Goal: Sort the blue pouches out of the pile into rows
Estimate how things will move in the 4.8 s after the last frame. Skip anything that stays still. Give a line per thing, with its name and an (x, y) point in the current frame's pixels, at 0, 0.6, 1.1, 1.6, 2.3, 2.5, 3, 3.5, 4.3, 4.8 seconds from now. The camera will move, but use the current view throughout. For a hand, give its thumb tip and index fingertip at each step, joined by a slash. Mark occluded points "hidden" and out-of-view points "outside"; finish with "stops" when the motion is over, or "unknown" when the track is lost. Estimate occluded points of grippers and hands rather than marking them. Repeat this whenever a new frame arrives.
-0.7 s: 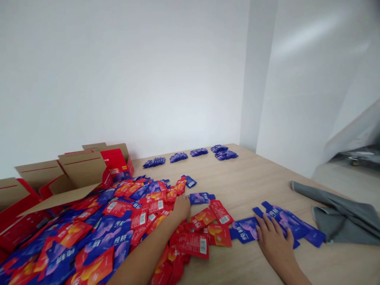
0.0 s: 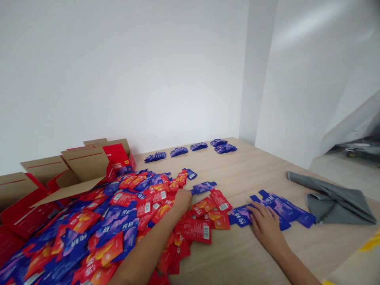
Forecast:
stack of blue pouches: hidden (215, 198) (210, 213) (201, 222) (193, 221) (193, 221) (193, 223) (196, 219) (191, 217) (193, 221)
blue pouch: (204, 188) (204, 188) (204, 188) (204, 188) (204, 188) (201, 187) (198, 188) (185, 209) hidden hidden
left hand: (188, 196)/(189, 198) (205, 204)/(213, 201) (210, 221)/(201, 203) (196, 218)/(198, 230) (199, 230)/(196, 216) (198, 241)/(198, 218) (188, 214)/(198, 217) (194, 219)/(195, 213) (195, 221)/(194, 216) (194, 219)/(197, 217)
right hand: (253, 215)/(247, 208) (235, 202)/(220, 210) (209, 218)/(209, 221) (196, 239)/(205, 255) (208, 196)/(207, 194) (206, 192)/(201, 183) (205, 190)/(198, 188) (205, 212)/(200, 200) (201, 236)/(191, 208) (272, 209)/(272, 202)

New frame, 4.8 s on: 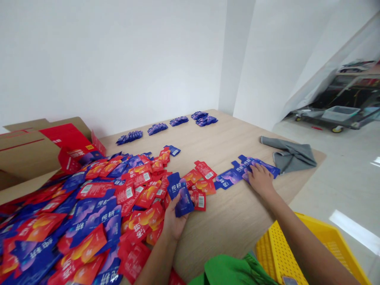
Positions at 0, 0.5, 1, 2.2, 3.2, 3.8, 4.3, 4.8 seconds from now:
stack of blue pouches: (180, 196) (180, 197) (181, 198) (180, 197) (180, 197) (182, 198) (194, 207) (201, 205)
blue pouch: (229, 178) (222, 180) (241, 204) hidden hidden hidden hidden hidden
blue pouch: (173, 150) (173, 150) (173, 150) (173, 151) (181, 193) hidden hidden hidden
left hand: (181, 194)/(185, 191) (180, 193)/(186, 193) (180, 193)/(187, 193) (178, 191)/(185, 193) (171, 190)/(182, 189) (187, 197)/(186, 193) (201, 225)/(200, 202) (203, 209)/(200, 197)
right hand: (249, 170)/(248, 165) (223, 184)/(221, 174) (229, 186)/(233, 187) (174, 154)/(179, 152) (189, 208)/(181, 208) (191, 197)/(193, 190) (191, 190)/(192, 194) (199, 182)/(201, 181)

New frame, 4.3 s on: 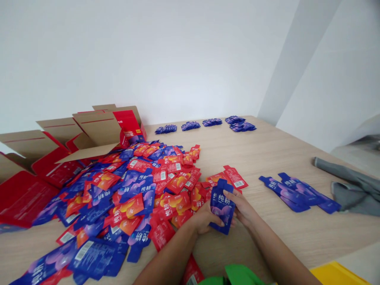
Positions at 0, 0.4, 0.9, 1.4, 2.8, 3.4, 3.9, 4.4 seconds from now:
stack of blue pouches: (222, 207) (228, 208) (234, 202) (230, 202) (234, 214) (231, 226) (228, 224) (226, 222)
blue pouch: hidden hidden (169, 151) (169, 148) (220, 192) hidden hidden hidden
bunch of blue pouches: (297, 193) (297, 193) (297, 193) (297, 193) (297, 193) (297, 193) (301, 191) (278, 188)
left hand: (227, 227)/(227, 205) (231, 212)/(228, 200) (169, 166)/(172, 163) (174, 152)/(169, 151) (224, 207)/(219, 195) (239, 237)/(234, 217) unknown
right hand: (222, 190)/(221, 194) (231, 184)/(231, 184) (237, 182)/(237, 183) (235, 181)/(233, 181) (248, 186)/(241, 184) (230, 193)/(225, 194) (278, 178)/(278, 172) (276, 190)/(286, 180)

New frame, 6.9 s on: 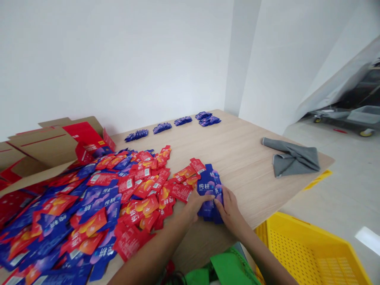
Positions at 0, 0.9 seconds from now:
left hand: (217, 196)/(210, 186) (215, 204)/(205, 180)
right hand: (217, 200)/(219, 185) (209, 204)/(217, 189)

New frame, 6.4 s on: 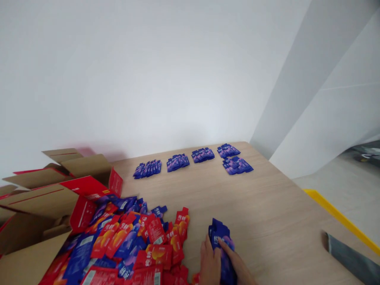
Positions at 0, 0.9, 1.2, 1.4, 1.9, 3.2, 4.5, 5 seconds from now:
stack of blue pouches: (222, 248) (211, 173) (210, 171) stops
left hand: (221, 246)/(218, 233) (208, 174)/(207, 170) (217, 180)/(208, 168) (214, 176)/(207, 166) (214, 179)/(205, 165) (213, 178)/(204, 165) (207, 171)/(201, 165) (205, 170)/(199, 166)
right hand: (219, 239)/(212, 246) (209, 169)/(214, 164) (215, 166)/(215, 165) (217, 168)/(215, 166) (215, 167)/(214, 166) (218, 178)/(217, 168) (221, 177)/(219, 168) (221, 177)/(219, 168)

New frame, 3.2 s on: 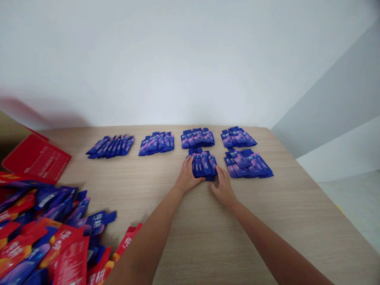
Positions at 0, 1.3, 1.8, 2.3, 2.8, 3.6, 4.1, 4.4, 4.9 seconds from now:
left hand: (205, 179)/(194, 156) (196, 168)/(190, 156) (194, 166)/(187, 156) (184, 162)/(182, 156) (202, 161)/(198, 153) (204, 165)/(199, 156) (215, 177)/(206, 157) (211, 171)/(202, 156) (192, 161)/(195, 157)
right hand: (212, 181)/(214, 165) (218, 179)/(217, 165) (218, 179)/(217, 165) (218, 179)/(217, 165) (217, 179)/(215, 164) (216, 173)/(214, 164) (219, 172)/(219, 163) stops

